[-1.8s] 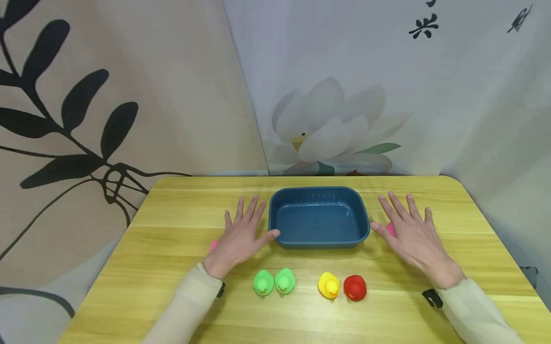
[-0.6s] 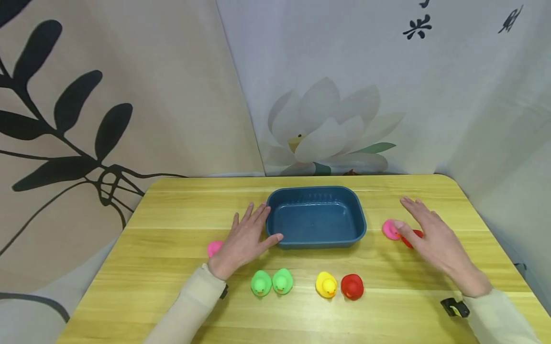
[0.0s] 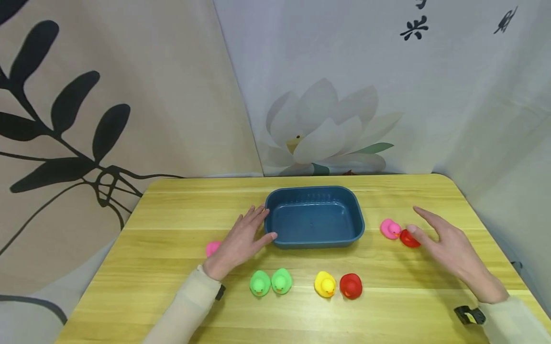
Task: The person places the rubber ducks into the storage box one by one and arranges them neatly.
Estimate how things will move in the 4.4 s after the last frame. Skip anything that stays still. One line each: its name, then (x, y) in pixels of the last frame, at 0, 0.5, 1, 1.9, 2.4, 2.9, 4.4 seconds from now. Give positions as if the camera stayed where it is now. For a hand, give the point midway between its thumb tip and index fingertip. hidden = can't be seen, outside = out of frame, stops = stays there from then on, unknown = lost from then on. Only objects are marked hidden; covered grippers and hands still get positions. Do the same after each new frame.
red rubber duck: (410, 238) (410, 238) (410, 238) (413, 231) (409, 224) (393, 217) (312, 207)
right hand: (408, 216) (408, 227) (405, 232) (409, 229) (406, 223) (392, 219) (308, 207)

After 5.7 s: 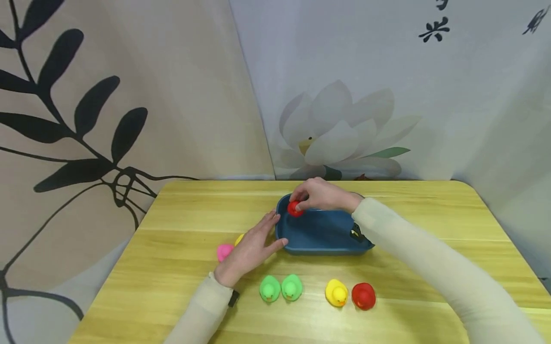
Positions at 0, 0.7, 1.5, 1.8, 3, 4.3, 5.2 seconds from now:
right hand: (289, 206) (287, 212) (291, 206) (300, 199) (368, 207) (404, 229) (403, 236)

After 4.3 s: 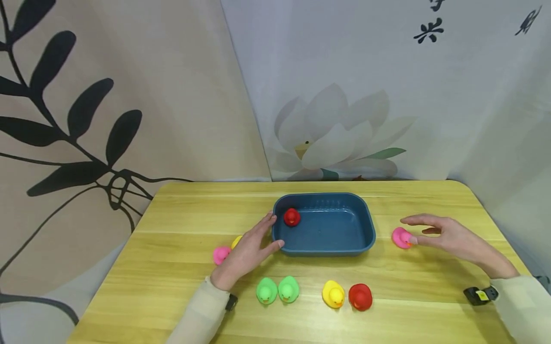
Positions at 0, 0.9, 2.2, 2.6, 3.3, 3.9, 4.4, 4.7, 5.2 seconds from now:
pink rubber duck: (402, 238) (402, 238) (405, 226) (397, 223) (373, 221) (353, 218) (335, 218) (326, 216) (316, 213)
right hand: (400, 230) (399, 236) (404, 224) (396, 221) (373, 219) (353, 216) (333, 216) (323, 215) (312, 212)

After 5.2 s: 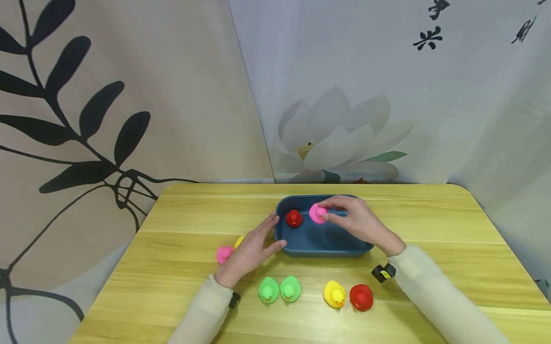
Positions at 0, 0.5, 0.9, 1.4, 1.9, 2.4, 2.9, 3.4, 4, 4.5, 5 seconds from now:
right hand: (314, 212) (309, 210) (306, 208) (306, 211) (305, 213) (306, 215) (306, 217) (313, 216) (324, 224) (334, 238) (341, 258)

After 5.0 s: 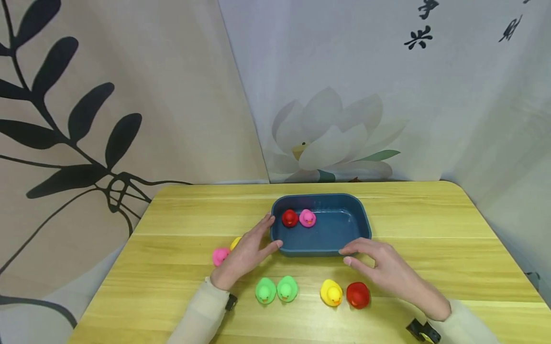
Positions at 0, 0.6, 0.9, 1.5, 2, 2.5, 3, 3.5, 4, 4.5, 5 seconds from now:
red rubber duck: (358, 295) (358, 295) (358, 295) (357, 296) (356, 295) (355, 284) (352, 267) (347, 250) (342, 237) (339, 227) (336, 219)
right hand: (337, 257) (342, 279) (345, 286) (345, 296) (346, 294) (347, 283) (347, 268) (343, 250) (337, 234) (334, 224) (330, 216)

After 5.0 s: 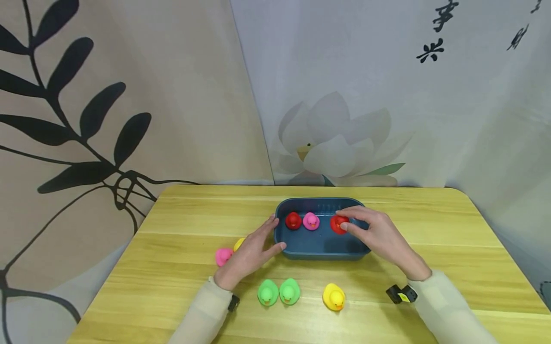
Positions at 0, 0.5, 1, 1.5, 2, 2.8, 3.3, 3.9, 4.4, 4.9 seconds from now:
red rubber duck: (340, 224) (335, 219) (330, 219) stops
right hand: (334, 220) (329, 216) (324, 215) (322, 215) (321, 215) (321, 218) (322, 214) (334, 227) (340, 245) (340, 266)

